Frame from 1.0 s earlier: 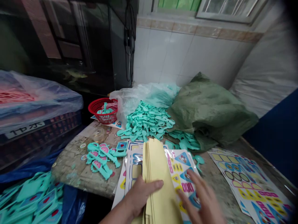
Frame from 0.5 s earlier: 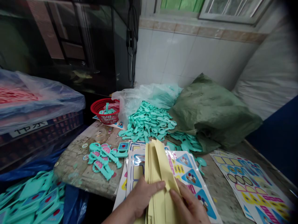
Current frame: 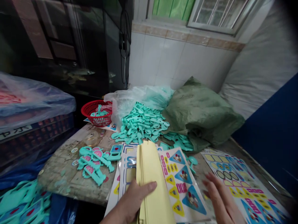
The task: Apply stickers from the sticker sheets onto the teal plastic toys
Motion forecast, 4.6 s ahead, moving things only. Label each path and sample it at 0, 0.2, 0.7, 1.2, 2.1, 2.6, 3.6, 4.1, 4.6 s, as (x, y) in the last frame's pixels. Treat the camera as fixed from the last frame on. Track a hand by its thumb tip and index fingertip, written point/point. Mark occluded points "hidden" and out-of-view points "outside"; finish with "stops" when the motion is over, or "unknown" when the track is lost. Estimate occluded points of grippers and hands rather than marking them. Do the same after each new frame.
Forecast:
stack of yellow-backed sticker sheets: (153, 183) (151, 181) (152, 181) (153, 181) (152, 179) stops

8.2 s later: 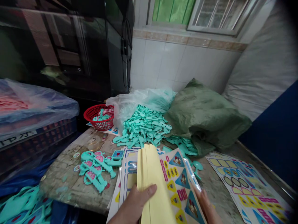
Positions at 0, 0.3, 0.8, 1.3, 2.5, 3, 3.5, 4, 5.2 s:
right hand: (187, 199)/(185, 184) (198, 193)/(199, 177) (162, 198)/(162, 184) (189, 195)/(187, 181) unknown

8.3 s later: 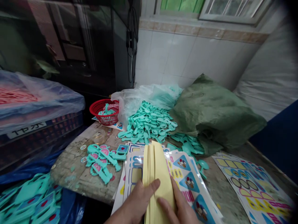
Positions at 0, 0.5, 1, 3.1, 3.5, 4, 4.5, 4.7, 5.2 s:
right hand: (165, 197)/(171, 177) (179, 189)/(174, 186) (162, 197)/(170, 175) (189, 190)/(189, 174) (195, 193)/(192, 173) (171, 190)/(169, 180) (190, 199)/(191, 174) (161, 196)/(170, 174) (174, 188)/(170, 180)

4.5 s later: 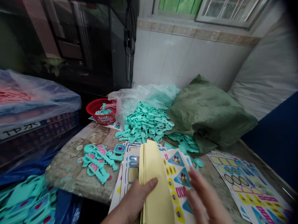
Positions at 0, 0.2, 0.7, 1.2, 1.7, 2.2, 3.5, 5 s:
right hand: (186, 197)/(187, 173) (158, 195)/(167, 174) (171, 187)/(167, 180) (161, 196)/(170, 171) (166, 184)/(163, 176) (184, 202)/(184, 179) unknown

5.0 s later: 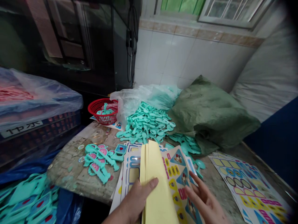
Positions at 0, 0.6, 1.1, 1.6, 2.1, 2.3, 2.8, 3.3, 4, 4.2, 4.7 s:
right hand: (188, 190)/(186, 174) (158, 190)/(165, 171) (174, 180)/(166, 177) (177, 192)/(183, 171) (163, 186)/(160, 177) (167, 184)/(161, 176) (189, 188)/(185, 176) (159, 195)/(166, 173) unknown

